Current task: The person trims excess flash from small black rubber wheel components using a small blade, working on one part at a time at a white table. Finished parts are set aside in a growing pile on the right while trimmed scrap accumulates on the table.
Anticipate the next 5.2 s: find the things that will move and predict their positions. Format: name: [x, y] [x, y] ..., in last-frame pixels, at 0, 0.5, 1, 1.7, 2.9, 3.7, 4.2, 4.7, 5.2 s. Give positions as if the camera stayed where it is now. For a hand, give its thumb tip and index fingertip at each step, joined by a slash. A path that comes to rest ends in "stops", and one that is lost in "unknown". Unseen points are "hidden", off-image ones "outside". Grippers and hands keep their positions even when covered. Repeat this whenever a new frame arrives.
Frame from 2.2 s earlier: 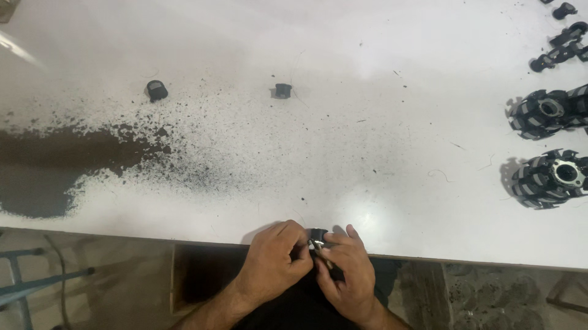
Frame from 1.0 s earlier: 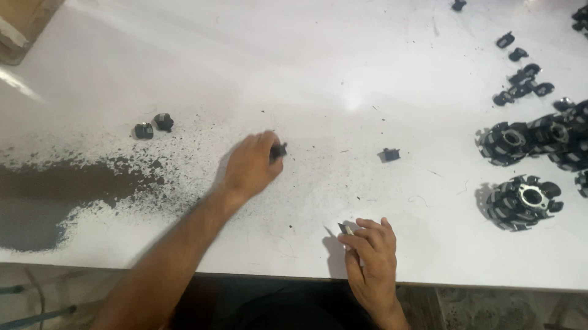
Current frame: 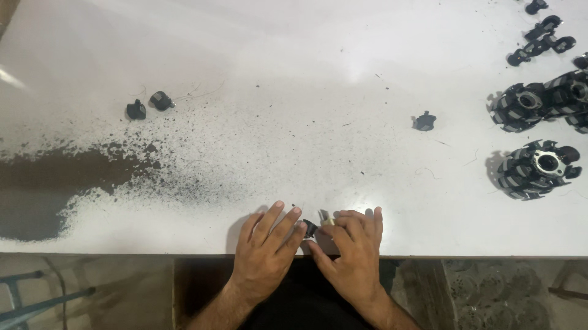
small blade with taped handle: [327, 220] [331, 225] [321, 257] [321, 261] [317, 262] [327, 226] [318, 222] [315, 225] [318, 260]
small black rubber roller part: [308, 228] [306, 232] [307, 232] [307, 233] [306, 233] [306, 228] [306, 233] [304, 239] [310, 240]
left hand: [300, 239]/[303, 225] [299, 248]/[296, 239] [300, 249]/[299, 242] [298, 246]/[295, 243] [297, 245]/[298, 241] [297, 241]/[292, 216] [295, 246]/[295, 238] [288, 245]/[287, 237] [300, 248]/[294, 246]
right hand: [311, 245]/[322, 229] [317, 248]/[322, 232] [314, 255]/[318, 246] [313, 256]/[315, 250] [314, 259]/[314, 256] [323, 239]/[322, 229] [305, 247]/[315, 228] [304, 254]/[311, 233] [313, 264]/[317, 255]

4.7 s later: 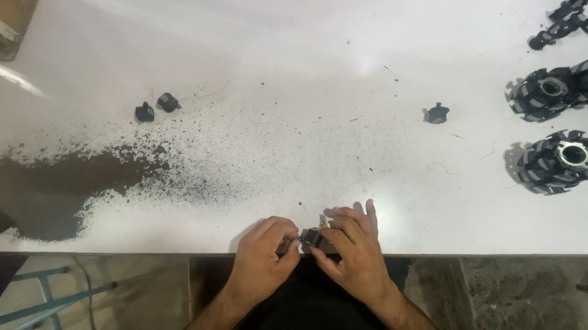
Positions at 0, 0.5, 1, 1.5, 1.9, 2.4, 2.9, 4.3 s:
small blade with taped handle: [323, 222] [328, 258] [329, 260] [379, 199] [358, 204] [332, 215] [336, 218] [331, 263]
small black rubber roller part: [311, 237] [319, 238] [318, 239] [394, 139] stops
small black rubber roller part: hidden [204, 117] [204, 117] [204, 117] [244, 144] [320, 234] stops
left hand: [297, 242]/[295, 235] [309, 246]/[303, 244] [310, 251]/[303, 247] [245, 174]/[227, 162] [256, 155]/[252, 143] [304, 242]/[304, 215] [313, 243]/[312, 236] [311, 247]/[309, 239]
right hand: [313, 251]/[320, 230] [323, 261]/[326, 253] [326, 261]/[328, 254] [373, 207]/[379, 198] [361, 219]/[354, 211] [319, 249]/[325, 224] [318, 245]/[330, 224] [325, 259]/[329, 255]

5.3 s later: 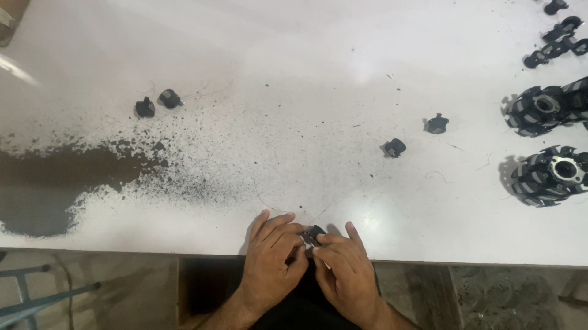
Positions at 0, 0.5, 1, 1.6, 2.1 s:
small blade with taped handle: [320, 251] [333, 218] [329, 223] [335, 231] [327, 261]
left hand: [303, 248]/[304, 242] [307, 236]/[307, 227] [308, 246]/[309, 238] [303, 247]/[297, 243] [309, 254]/[303, 250]
right hand: [318, 259]/[317, 253] [317, 246]/[325, 224] [316, 253]/[322, 231] [322, 254]/[329, 240] [321, 262]/[325, 256]

